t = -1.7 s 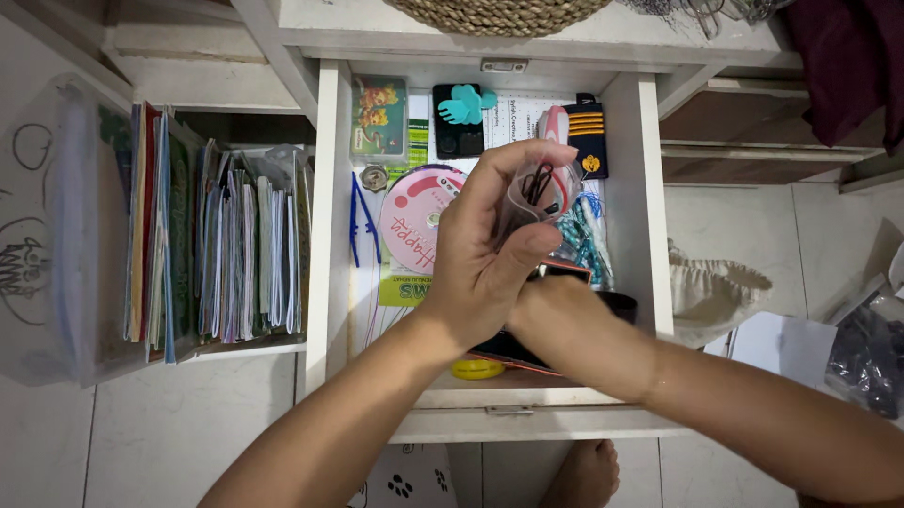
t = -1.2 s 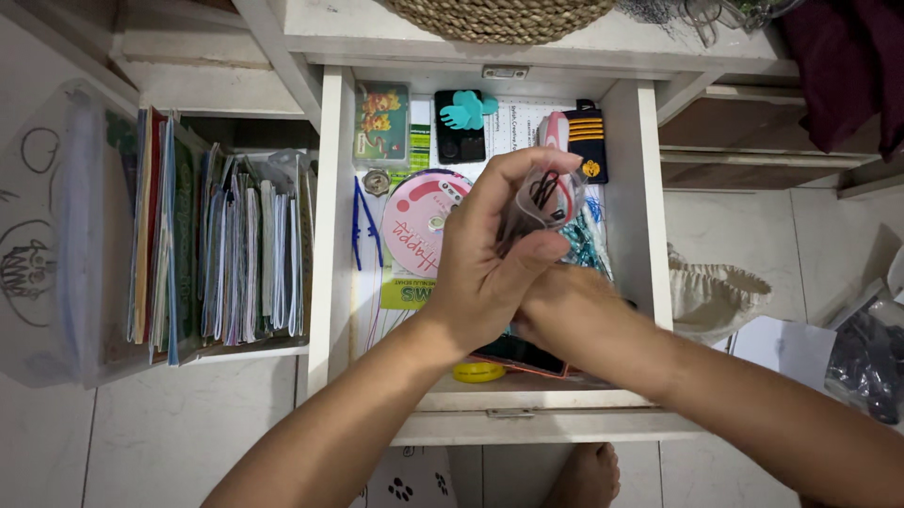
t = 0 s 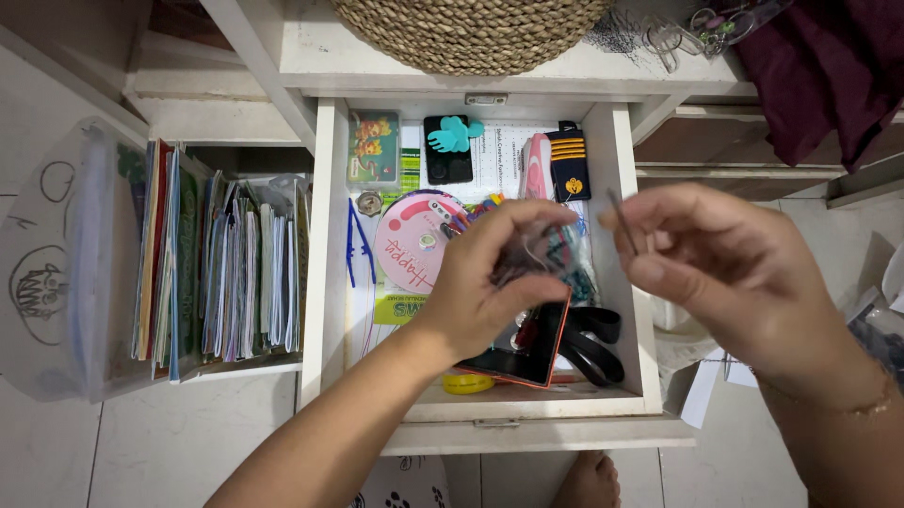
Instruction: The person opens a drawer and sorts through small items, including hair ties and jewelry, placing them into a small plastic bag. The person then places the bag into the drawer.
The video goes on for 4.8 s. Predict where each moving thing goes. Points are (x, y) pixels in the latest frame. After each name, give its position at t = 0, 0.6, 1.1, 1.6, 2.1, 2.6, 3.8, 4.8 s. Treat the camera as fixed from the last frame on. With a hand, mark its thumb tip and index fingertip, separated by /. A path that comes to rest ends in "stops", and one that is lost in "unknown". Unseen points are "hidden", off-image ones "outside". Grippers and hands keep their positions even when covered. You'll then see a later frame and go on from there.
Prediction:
small clear bag of bobby pins: (525, 260) (568, 265) (554, 274) (559, 268) (513, 227) (496, 212) (555, 260) (530, 250)
orange box with black lining: (520, 341) (520, 341) (520, 341) (520, 341) (520, 341) (506, 360) (512, 338) (512, 338)
black bobby pin: (623, 223) (649, 206) (603, 198) (566, 235) hidden hidden hidden hidden
black bobby pin: hidden hidden hidden hidden hidden hidden (575, 247) (540, 242)
left hand: (569, 293)/(564, 218) (548, 268)/(601, 260) (556, 244)/(583, 270) (543, 246)/(593, 261) (483, 232)/(548, 203) (489, 236)/(529, 181) (536, 263)/(578, 254) (497, 225)/(575, 244)
right hand: (640, 276)/(621, 240) (638, 231)/(633, 232) (598, 219)/(641, 161) (582, 230)/(587, 213) (608, 214)/(582, 211) (492, 321)/(489, 313) (643, 240)/(622, 221) (580, 254)/(580, 233)

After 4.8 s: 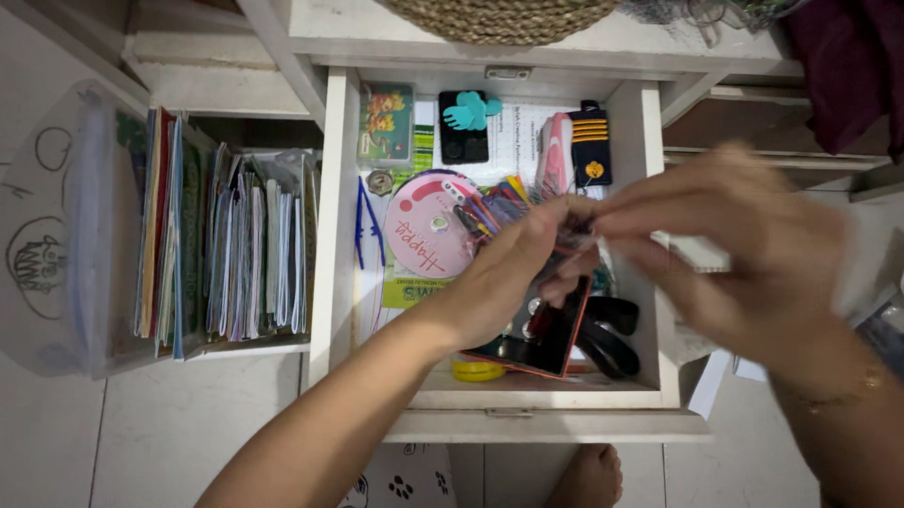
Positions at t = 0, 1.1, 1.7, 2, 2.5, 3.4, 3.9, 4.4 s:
small clear bag of bobby pins: (569, 237) (545, 199) (553, 215) (543, 200) (605, 213) outside outside outside
left hand: (539, 208)/(613, 232) (507, 180)/(600, 199) (520, 196)/(599, 204) (512, 194)/(569, 154) (586, 228)/(613, 182) (552, 206)/(559, 157) (548, 192)/(561, 152) (498, 145)/(559, 149)
right hand: (625, 244)/(629, 220) (573, 292)/(578, 274) (516, 307)/(509, 296) (587, 267)/(595, 225) (599, 246)/(584, 236) (700, 41)/(692, 33) (780, 38)/(789, 19) outside

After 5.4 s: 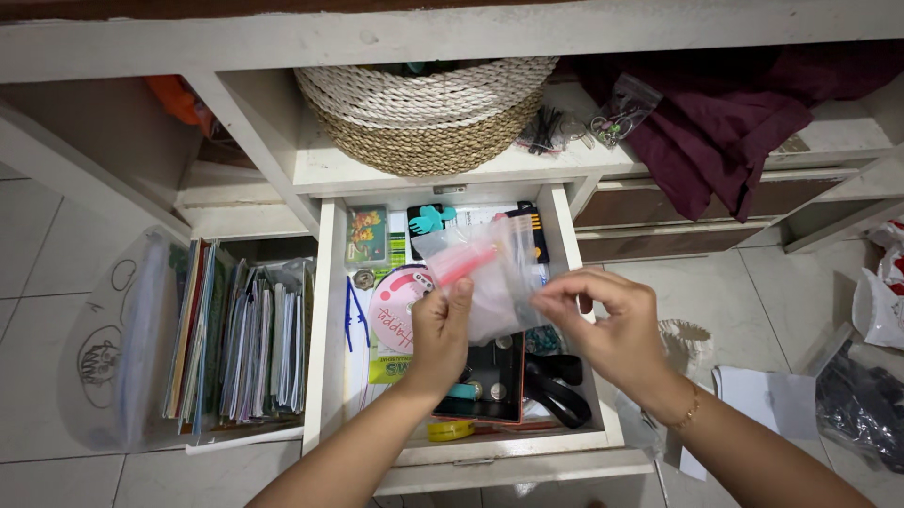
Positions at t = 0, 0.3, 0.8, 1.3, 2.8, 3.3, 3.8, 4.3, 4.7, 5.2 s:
bunch of clear zip bags: (483, 279) (490, 287) (500, 297) (483, 286) hidden hidden hidden hidden hidden hidden
small zip bag with red seal: hidden hidden hidden (533, 291) hidden (522, 346) (524, 341) (515, 311) (499, 290) (512, 312)
left hand: (463, 284)/(466, 323) (467, 292)/(494, 295) (482, 300)/(499, 293) (462, 286)/(477, 322) (451, 269)/(477, 256) (518, 320)/(523, 294) (517, 335)/(516, 274) (506, 310)/(495, 302) (510, 316)/(501, 303) (498, 305)/(509, 301)
right hand: (545, 307)/(545, 297) (537, 298)/(532, 280) (504, 309)/(518, 289) (549, 270)/(542, 262) (561, 102)/(571, 80) (545, 321)/(540, 315) (565, 324)/(558, 326) (530, 316)/(529, 310) stops

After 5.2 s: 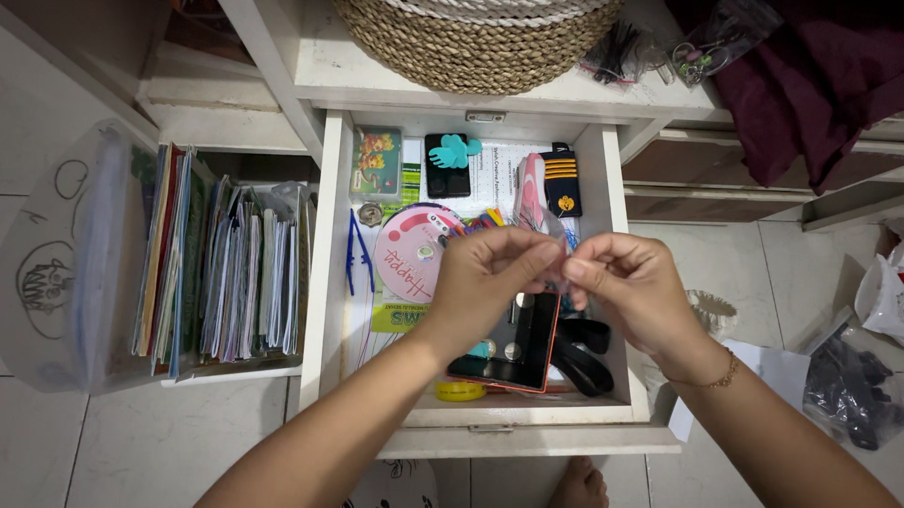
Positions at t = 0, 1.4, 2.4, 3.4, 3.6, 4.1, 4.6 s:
small zip bag with red seal: (557, 262) (570, 294) (499, 225) (502, 230) (521, 247) (533, 252) (521, 266)
left hand: (546, 254)/(556, 250) (586, 309)/(598, 288) (495, 250)/(519, 202) (504, 233)/(536, 221) (487, 227)/(552, 240) (489, 230)/(587, 261) (478, 217)/(591, 246)
right hand: (571, 267)/(569, 268) (563, 316)/(586, 314) (507, 318)/(509, 319) (506, 308)/(505, 302) (518, 331)/(517, 325) (576, 230)/(566, 209) (557, 262)/(545, 240)

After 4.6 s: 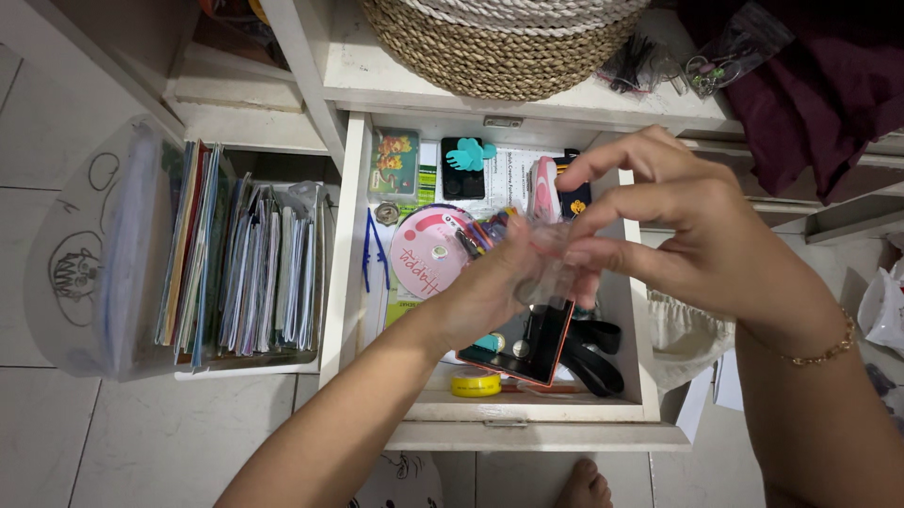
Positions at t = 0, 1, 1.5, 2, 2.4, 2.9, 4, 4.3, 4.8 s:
small zip bag with red seal: (545, 265) (523, 212) (534, 236) (554, 244) (523, 224) (527, 226) (508, 222) (505, 219) (513, 222)
teal plastic clip: (487, 341) (487, 341) (487, 341) (487, 341) (487, 341) (487, 341) (527, 358) (555, 376) (688, 249)
left hand: (507, 216)/(610, 250) (478, 179)/(565, 207) (499, 193)/(581, 230) (516, 209)/(598, 246) (476, 181)/(573, 218) (478, 187)/(574, 224) (466, 179)/(556, 211) (467, 178)/(552, 209) (473, 181)/(554, 219)
right hand: (581, 262)/(570, 241) (534, 318)/(532, 327) (556, 296)/(560, 280) (620, 211)/(607, 196) (537, 333)/(531, 322) (503, 340)/(491, 328) (535, 355)/(513, 357) (561, 370)/(543, 378) (701, 260)/(714, 229)

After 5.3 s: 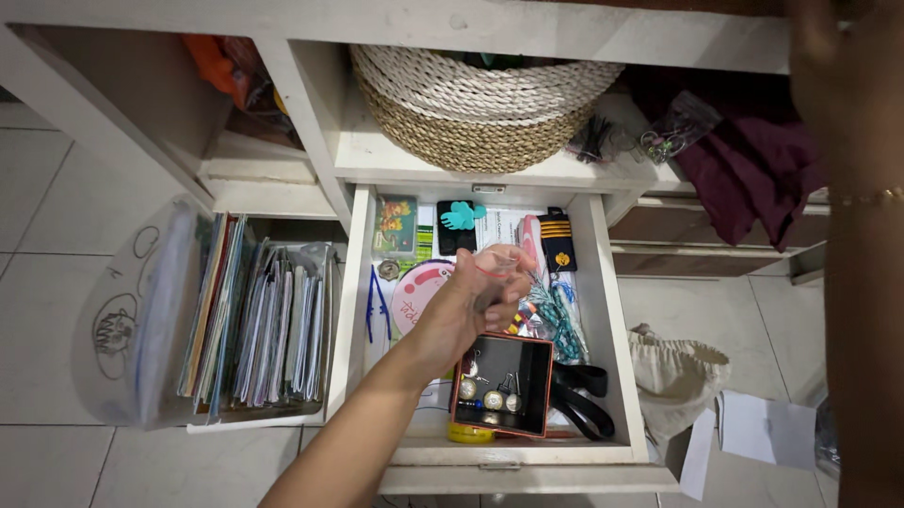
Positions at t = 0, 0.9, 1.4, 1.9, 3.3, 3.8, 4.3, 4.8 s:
small zip bag with red seal: (494, 279) (504, 278) (503, 281) (530, 303) (526, 314) (511, 291) (489, 279) (496, 281)
silver coin: (468, 388) hidden hidden (593, 282) hidden (495, 314) (473, 304) (480, 305)
round metal button: (493, 401) (493, 401) (493, 401) (493, 401) (493, 401) (493, 401) (511, 392) (532, 382)
left hand: (459, 241)/(530, 272) (461, 247)/(546, 276) (463, 246)/(545, 278) (498, 269)/(566, 313) (484, 278)/(548, 357) (459, 252)/(562, 305) (435, 248)/(548, 258) (444, 248)/(550, 267)
right hand: (820, 30)/(829, 11) (499, 390)/(499, 387) (497, 396)/(499, 391) (619, 286)/(616, 270) (554, 330)/(551, 308) (578, 286)/(574, 258) (519, 406)/(522, 409) (510, 398)/(508, 396)

